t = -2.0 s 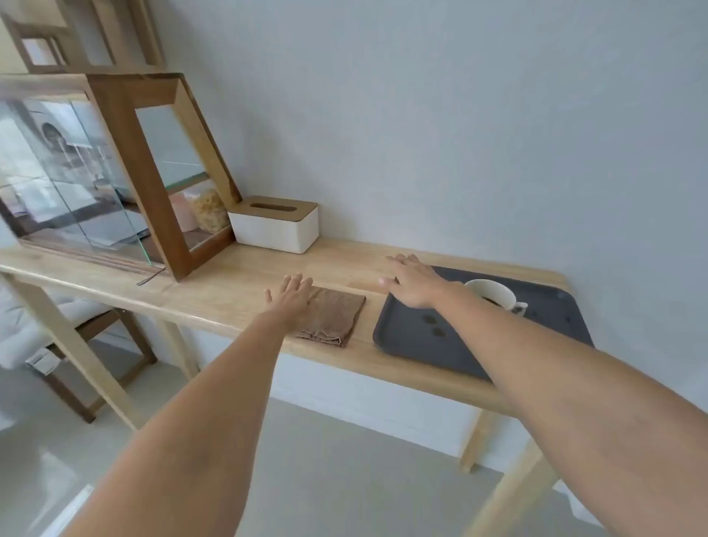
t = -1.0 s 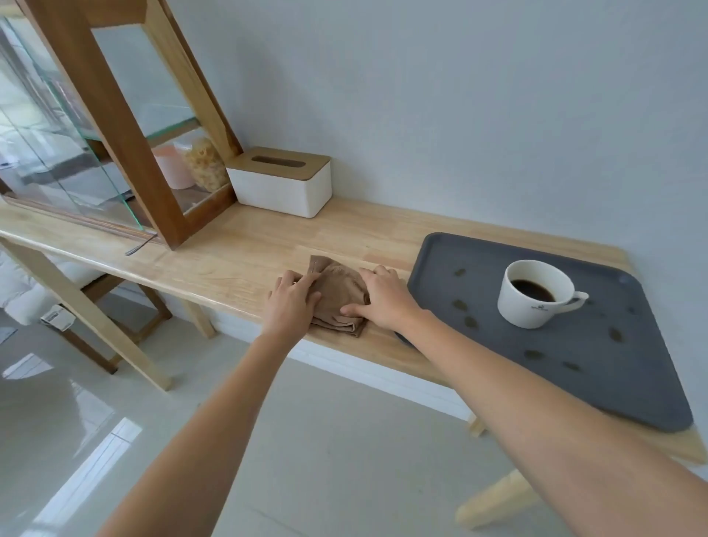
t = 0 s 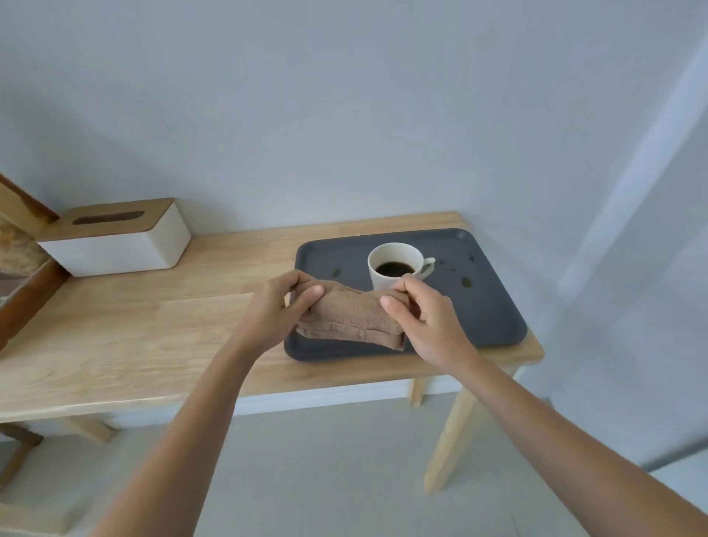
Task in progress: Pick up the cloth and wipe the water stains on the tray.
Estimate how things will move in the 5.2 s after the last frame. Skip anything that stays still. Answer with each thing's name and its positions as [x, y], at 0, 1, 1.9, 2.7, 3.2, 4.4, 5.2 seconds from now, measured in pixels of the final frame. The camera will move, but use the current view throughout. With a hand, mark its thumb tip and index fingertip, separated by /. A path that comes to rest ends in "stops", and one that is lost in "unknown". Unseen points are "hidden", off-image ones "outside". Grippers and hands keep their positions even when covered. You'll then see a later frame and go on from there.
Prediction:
brown cloth: [351, 316] [402, 325] [406, 319] [384, 307] [362, 313] [308, 263] [310, 262]
white coffee cup: [395, 267] [401, 271] [385, 252] stops
left hand: [318, 288]/[321, 294] [415, 295]/[383, 239] [399, 269]/[376, 234] [306, 321]/[288, 297] [302, 321]/[290, 294] stops
right hand: [386, 299]/[395, 309] [417, 330]/[403, 321] [417, 328]/[407, 320] [391, 311]/[381, 286] [372, 320]/[356, 297] [321, 271]/[315, 244] [325, 270]/[320, 251]

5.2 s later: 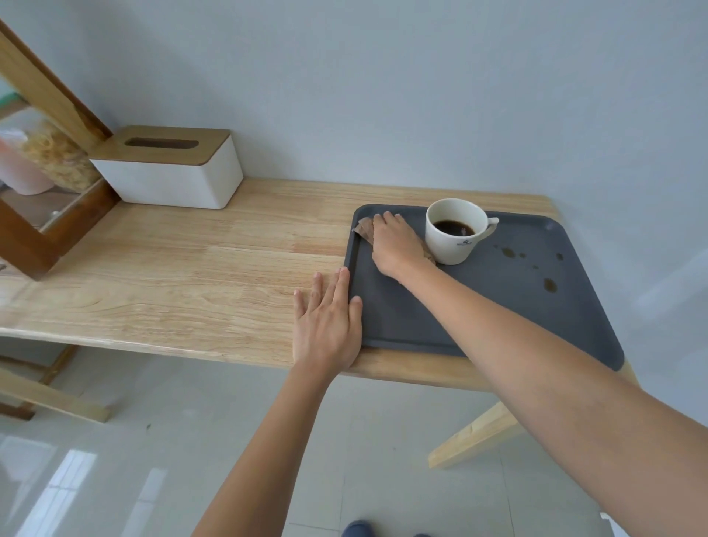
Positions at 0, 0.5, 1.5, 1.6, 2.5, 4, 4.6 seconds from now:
brown cloth: [366, 231] [419, 316] [482, 302] [482, 302] [491, 271] [511, 239] [517, 308]
left hand: [353, 296]/[341, 266] [353, 297]/[341, 268] [412, 292]/[384, 260] [445, 300]/[413, 265] [454, 308]/[419, 270] stops
right hand: [382, 243]/[378, 220] [439, 315]/[419, 289] [507, 306]/[486, 282] [508, 312]/[487, 286] [516, 274]/[499, 256] [531, 262]/[526, 238] [528, 256]/[519, 244]

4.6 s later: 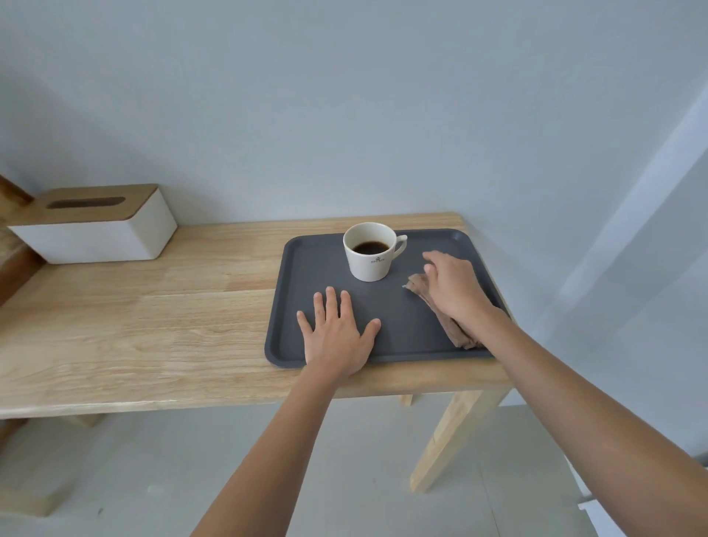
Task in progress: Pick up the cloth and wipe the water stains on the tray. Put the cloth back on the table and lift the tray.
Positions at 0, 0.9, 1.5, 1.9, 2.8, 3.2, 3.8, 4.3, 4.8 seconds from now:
brown cloth: [438, 309] [454, 290] [454, 290] [454, 290] [418, 279] [390, 242] [378, 294] [358, 265] [401, 270]
white coffee cup: [370, 251] [358, 249] [312, 237] [308, 239] stops
left hand: [373, 314]/[341, 287] [344, 259]/[336, 237] [298, 246]/[293, 226] [296, 249]/[293, 230] [346, 328]/[315, 297] [346, 331]/[316, 298] [337, 330]/[316, 299] stops
right hand: [432, 261]/[425, 251] [393, 240]/[380, 227] [349, 233]/[336, 217] [349, 239]/[330, 219] [428, 288]/[416, 264] [400, 249]/[393, 230] [397, 299]/[375, 281] [381, 270]/[354, 252] [421, 274]/[399, 258]

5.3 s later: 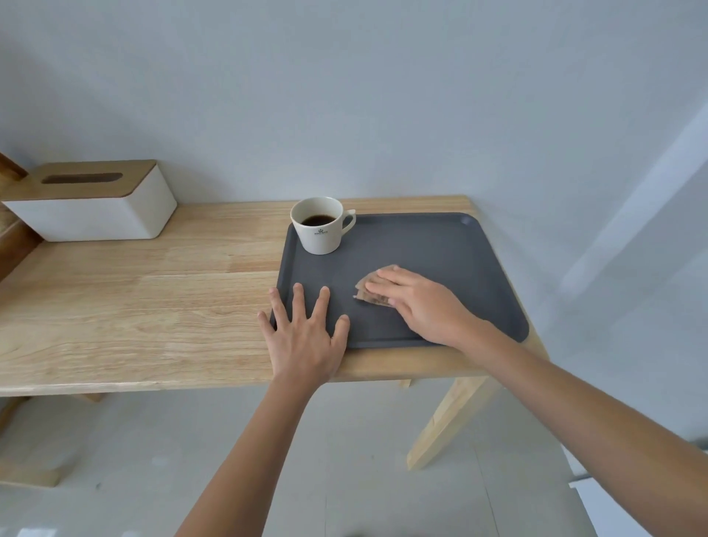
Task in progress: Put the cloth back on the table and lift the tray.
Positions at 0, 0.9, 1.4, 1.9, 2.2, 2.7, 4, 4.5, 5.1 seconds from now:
brown cloth: [374, 291] [383, 296] [381, 275] [398, 260] [376, 260] [352, 294] [344, 305] [417, 294] [434, 289]
left hand: [342, 315]/[323, 286] [341, 316]/[324, 287] [339, 316]/[326, 286] [296, 315]/[278, 283] [291, 317]/[280, 281] [291, 314]/[283, 279] [283, 308]/[282, 277] [282, 310]/[279, 277] [413, 262]/[399, 239]
right hand: [395, 295]/[369, 281] [404, 298]/[379, 285] [402, 274]/[378, 257] [418, 259]/[396, 245] [398, 264]/[372, 245] [375, 286]/[350, 279] [373, 299]/[338, 291] [434, 274]/[430, 254] [449, 288]/[459, 267]

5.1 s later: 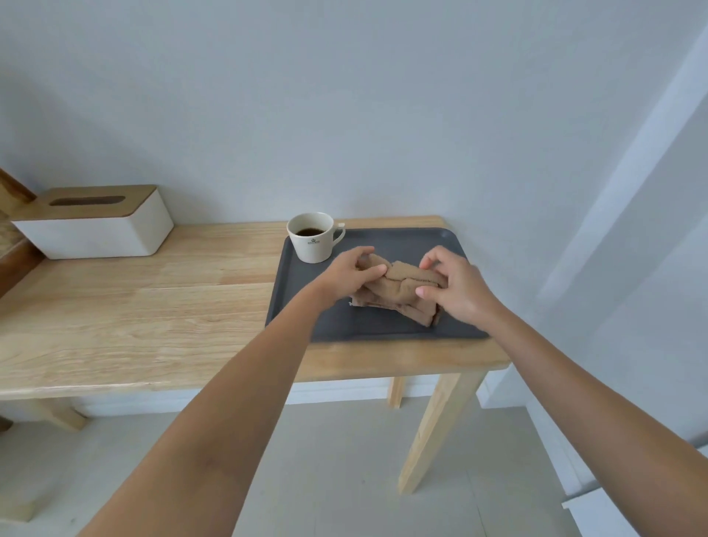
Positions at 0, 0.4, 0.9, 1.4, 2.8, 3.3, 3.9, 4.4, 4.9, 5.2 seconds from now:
brown cloth: [399, 290] [334, 267] [191, 303] [211, 312] stops
dark gray tray: [376, 281] [376, 281] [376, 281] [376, 281] [376, 281] [376, 281] [377, 286] [384, 285] [444, 279] [519, 294]
white coffee cup: [311, 237] [311, 237] [311, 237] [311, 237] [382, 264] [383, 264] [383, 264] [390, 262] [452, 256] [529, 269]
left hand: [385, 270]/[374, 252] [313, 276]/[314, 265] [168, 273]/[162, 260] [231, 231]/[224, 220] [360, 268]/[368, 252] [323, 259]/[319, 246] [276, 278]/[279, 276] [281, 270]/[281, 281] [337, 252]/[339, 266] [406, 248]/[405, 265]
right hand: [416, 292]/[423, 272] [359, 256]/[351, 237] [241, 271]/[240, 271] [315, 220]/[311, 225] [418, 246]/[409, 243] [443, 249]/[437, 256] [475, 275]/[477, 287] [482, 272]/[484, 289] [556, 280]/[553, 297] [660, 316]/[654, 334]

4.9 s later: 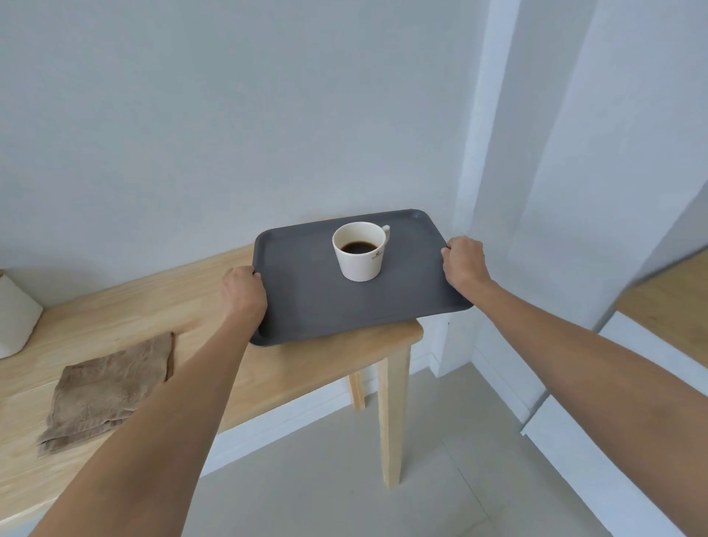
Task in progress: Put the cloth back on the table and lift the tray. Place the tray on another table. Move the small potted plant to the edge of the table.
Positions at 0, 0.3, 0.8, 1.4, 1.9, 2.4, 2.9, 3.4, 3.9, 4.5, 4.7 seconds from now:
dark gray tray: [354, 276] [419, 271] [579, 314] outside outside outside outside outside stops
white coffee cup: [360, 251] [426, 246] [592, 285] outside outside outside outside outside outside outside outside
left hand: [249, 278]/[255, 291] [316, 256]/[319, 272] [456, 258]/[455, 273] [661, 304]/[660, 312] outside outside outside outside outside outside outside
right hand: [451, 248]/[452, 263] [531, 256]/[531, 272] outside outside outside outside outside outside outside outside outside

